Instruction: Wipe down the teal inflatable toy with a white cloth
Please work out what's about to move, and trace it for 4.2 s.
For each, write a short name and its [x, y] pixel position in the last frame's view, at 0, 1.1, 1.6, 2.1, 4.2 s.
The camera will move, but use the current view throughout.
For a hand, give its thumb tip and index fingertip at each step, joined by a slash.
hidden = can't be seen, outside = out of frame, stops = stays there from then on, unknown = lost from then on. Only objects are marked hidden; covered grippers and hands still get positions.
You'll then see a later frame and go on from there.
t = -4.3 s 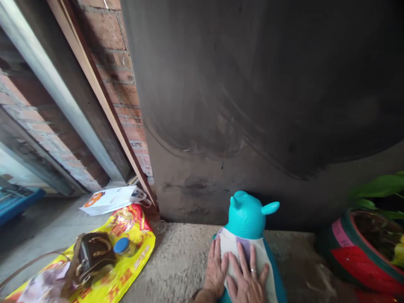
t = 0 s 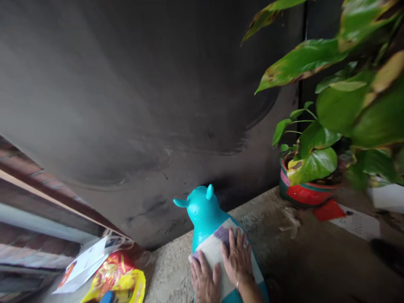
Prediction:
white cloth with purple stripes: [222, 257] [225, 258] [221, 255] [222, 272] [221, 279]
left hand: [211, 268]/[197, 254] [223, 267]/[212, 250] [216, 266]/[205, 252] [216, 285]/[202, 268] [215, 291]/[204, 277]
right hand: [224, 246]/[231, 231] [245, 254]/[238, 243] [229, 257]/[235, 242] [230, 270]/[227, 251] outside/[214, 280]

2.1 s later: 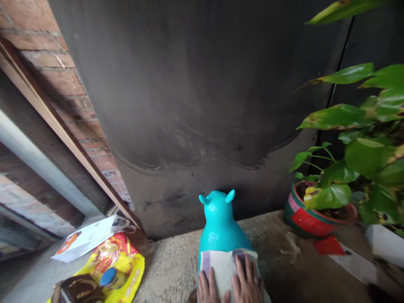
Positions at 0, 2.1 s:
left hand: [221, 282]/[208, 263] [219, 287]/[207, 273]
right hand: [235, 271]/[235, 254] [227, 300]/[220, 277]

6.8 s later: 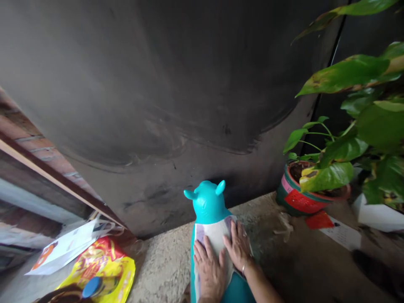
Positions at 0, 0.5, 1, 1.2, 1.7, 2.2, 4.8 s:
white cloth with purple stripes: [219, 244] [223, 257] [218, 253] [211, 238] [217, 254] [207, 246] [209, 218]
left hand: [217, 253]/[204, 241] [217, 268]/[205, 251] [212, 262]/[201, 252] [207, 244]/[196, 237] [209, 271]/[201, 260] [203, 253]/[195, 246] [214, 230]/[198, 222]
right hand: [226, 238]/[233, 223] [230, 265]/[241, 252] [222, 255]/[231, 239] [213, 234]/[224, 219] [221, 266]/[228, 251] [214, 245]/[208, 231] [221, 206]/[222, 197]

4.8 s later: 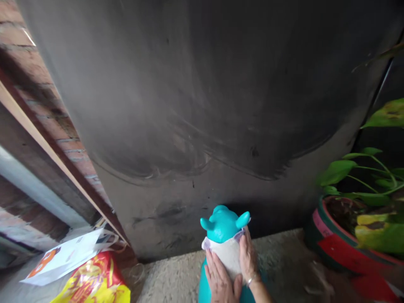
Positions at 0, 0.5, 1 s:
white cloth with purple stripes: [227, 254] outside outside
left hand: [232, 272]/[215, 257] outside/[224, 301] outside
right hand: [243, 241]/[242, 228] outside outside

